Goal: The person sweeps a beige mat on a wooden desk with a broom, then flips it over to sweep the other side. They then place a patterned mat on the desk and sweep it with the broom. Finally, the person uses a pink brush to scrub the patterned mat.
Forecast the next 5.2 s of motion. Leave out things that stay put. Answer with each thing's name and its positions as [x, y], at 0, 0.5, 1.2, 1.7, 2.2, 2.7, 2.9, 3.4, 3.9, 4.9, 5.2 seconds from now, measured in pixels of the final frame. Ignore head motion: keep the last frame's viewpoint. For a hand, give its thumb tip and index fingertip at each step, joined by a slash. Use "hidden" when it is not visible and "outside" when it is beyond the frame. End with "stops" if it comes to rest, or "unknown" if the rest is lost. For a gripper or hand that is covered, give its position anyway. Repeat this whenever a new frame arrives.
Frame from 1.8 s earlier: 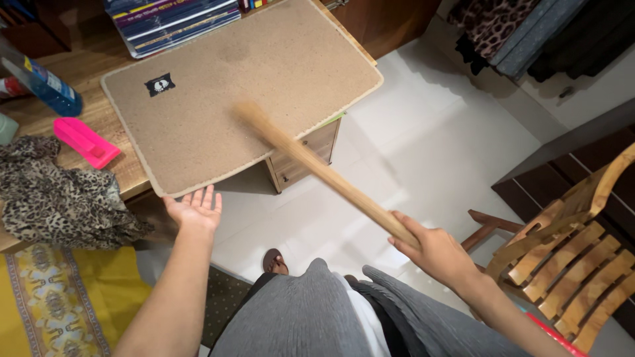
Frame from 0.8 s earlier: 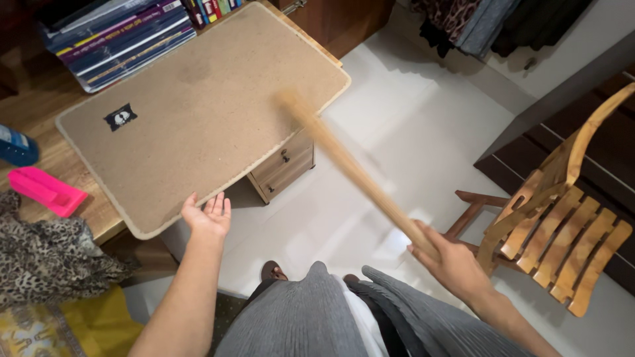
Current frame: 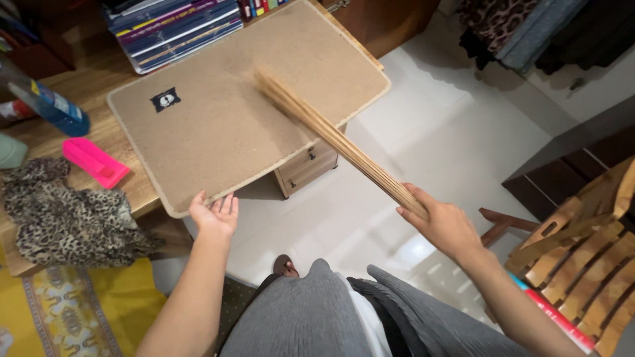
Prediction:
beige mat with dotted olive backing: [248, 103] [253, 102] [255, 110] [260, 111] [266, 110] [258, 108] [258, 107] [262, 111] [256, 110] [265, 92] [283, 96]
stick broom with blue and red handle: [392, 186] [408, 162] [421, 109] [403, 115] [380, 107] [342, 164] [313, 203] [310, 181] [337, 232] [270, 74] [317, 43]
left hand: [201, 192]/[217, 194] [173, 206]/[185, 206] [171, 206]/[174, 203] [172, 202]/[171, 199] [177, 202]/[174, 197] [152, 189]/[174, 187] [141, 195]/[176, 185] [142, 201]/[180, 191] [146, 210]/[183, 200] [270, 160]/[283, 133] [254, 146]/[261, 148]
right hand: [399, 210]/[406, 184] [405, 187]/[424, 165] [411, 128]/[429, 113] [396, 134]/[411, 121] [377, 126]/[393, 110] [347, 189]/[360, 163] [323, 222]/[321, 190] [322, 199]/[320, 169] [359, 256]/[355, 224] [262, 110]/[279, 90] [299, 91]/[310, 68]

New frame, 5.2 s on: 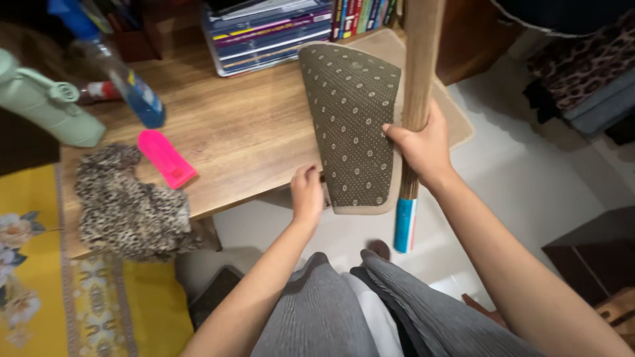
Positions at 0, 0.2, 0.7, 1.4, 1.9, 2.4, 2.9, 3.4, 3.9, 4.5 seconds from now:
beige mat with dotted olive backing: [362, 124] [369, 118] [419, 91] [400, 45] [343, 124] [338, 145] [333, 136] [323, 129] [324, 129] [319, 132]
stick broom with blue and red handle: [419, 84] [469, 67] [573, 0] outside [474, 48] [461, 75] [465, 77] [473, 90] [491, 98] [489, 142]
left hand: [317, 165]/[320, 166] [331, 172]/[352, 185] [372, 159]/[391, 170] [268, 88]/[268, 83] [302, 173]/[303, 182] [298, 208]/[288, 215] [291, 215]/[289, 221] [300, 210]/[302, 218] [309, 208]/[309, 215] [238, 231]/[238, 234]
right hand: [386, 127]/[402, 106] [425, 102]/[445, 79] [521, 40]/[542, 8] outside [453, 104]/[454, 90] [447, 132]/[452, 121] [444, 118]/[450, 107] [452, 127]/[458, 122] [464, 128]/[472, 124] [475, 174]/[485, 178]

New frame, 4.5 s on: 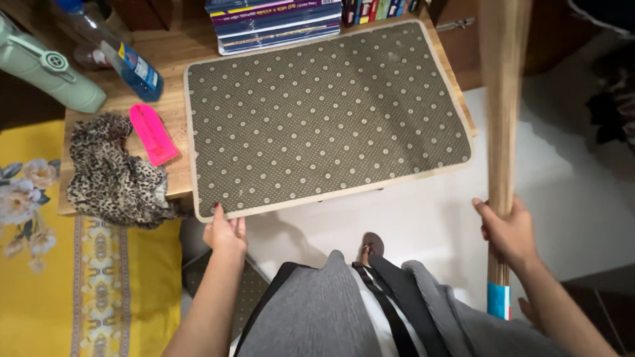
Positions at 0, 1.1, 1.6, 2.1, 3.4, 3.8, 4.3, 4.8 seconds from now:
beige mat with dotted olive backing: [322, 119] [302, 127] [308, 121] [309, 125] [305, 123] [305, 123] [295, 121] [302, 121]
stick broom with blue and red handle: [501, 169] [458, 175] [267, 205] [340, 191] [309, 241] [320, 256] [298, 304] [335, 297]
left hand: [218, 204]/[220, 208] [219, 202]/[213, 190] [216, 205]/[222, 199] [219, 205]/[215, 199] [237, 209]/[247, 206] [215, 207]/[216, 203] [203, 205]/[207, 206] [207, 201]/[209, 202]
right hand: [475, 202]/[486, 208] [442, 213]/[469, 174] [280, 259]/[277, 214] [334, 226]/[346, 187] [316, 286]/[318, 243] [330, 306]/[331, 263] outside/[316, 314] outside/[350, 316]

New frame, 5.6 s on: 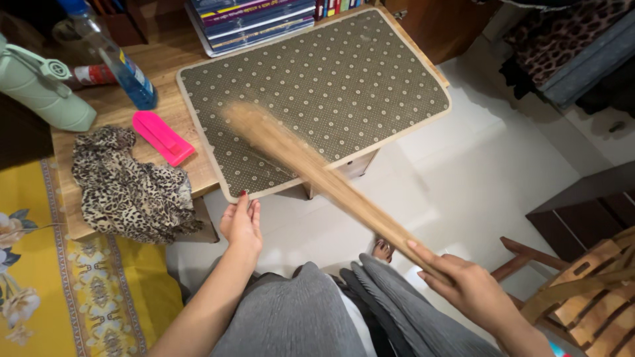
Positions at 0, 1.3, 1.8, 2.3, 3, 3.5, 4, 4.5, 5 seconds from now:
stick broom with blue and red handle: [392, 234] [472, 157] [486, 138] [471, 138] [475, 133] [439, 136] [494, 114] [488, 159] [482, 189]
left hand: [244, 195]/[243, 197] [311, 171]/[307, 173] [320, 160]/[317, 164] [343, 175]/[337, 178] [307, 176]/[328, 144] [306, 174]/[320, 147] [307, 172]/[320, 147] stops
right hand: [419, 280]/[409, 236] [488, 187]/[480, 160] [489, 166]/[489, 135] [481, 168]/[476, 139] [485, 162]/[482, 136] [452, 163]/[445, 134] [489, 135]/[491, 112] [496, 190]/[494, 165] [506, 226]/[498, 196]

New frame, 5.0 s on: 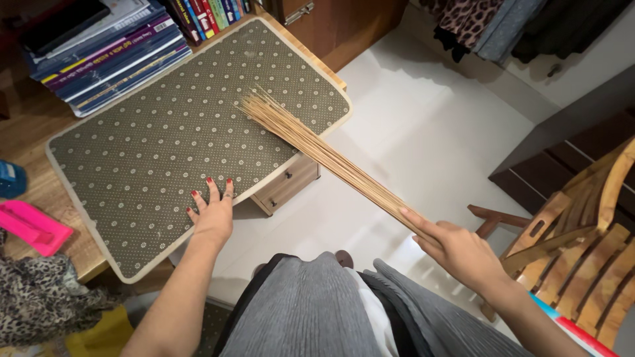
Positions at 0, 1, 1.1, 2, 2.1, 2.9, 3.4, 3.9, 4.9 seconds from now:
beige mat with dotted olive backing: [196, 142] [198, 142] [197, 142] [200, 141] [206, 138] [214, 143] [216, 145] [205, 146] [201, 153]
stick broom with blue and red handle: [389, 205] [444, 171] [429, 177] [360, 182] [331, 192] [326, 168] [253, 177] [192, 236] [312, 161]
left hand: [217, 214]/[229, 181] [220, 214]/[231, 180] [221, 212]/[232, 179] [203, 229]/[127, 258] [194, 233]/[131, 272] [149, 267]/[145, 268] [154, 273]/[152, 268] stops
right hand: [417, 242]/[406, 209] [469, 212]/[458, 178] [462, 220]/[445, 184] [391, 217]/[375, 184] [362, 219]/[341, 191] [346, 201]/[337, 171] [274, 203]/[261, 173] [226, 268]/[206, 235] [318, 198]/[326, 171]

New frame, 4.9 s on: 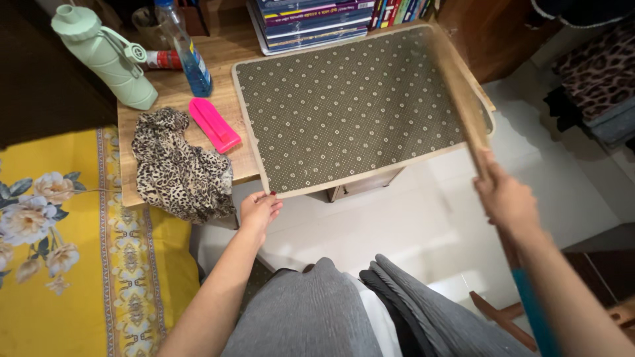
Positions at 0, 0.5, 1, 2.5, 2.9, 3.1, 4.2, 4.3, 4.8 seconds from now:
beige mat with dotted olive backing: [357, 109] [356, 105] [363, 108] [367, 95] [359, 98] [356, 94] [378, 93] [379, 94] [371, 97]
stick broom with blue and red handle: [479, 149] [380, 196] [451, 174] [463, 167] [478, 146] [485, 135] [531, 95] [536, 81] [543, 88]
left hand: [273, 195]/[273, 194] [271, 190]/[272, 191] [297, 207]/[289, 189] [270, 213]/[292, 190] [301, 207]/[319, 179] [320, 202]/[336, 175] [390, 188]/[393, 160] [391, 185]/[395, 157] [388, 178]/[394, 156]
right hand: [474, 182]/[484, 162] [399, 233]/[392, 201] [462, 205]/[458, 177] [512, 180]/[482, 163] [516, 156]/[486, 142] [533, 142]/[503, 132] [574, 104]/[554, 92] [573, 98]/[554, 79] [583, 110]/[564, 89]

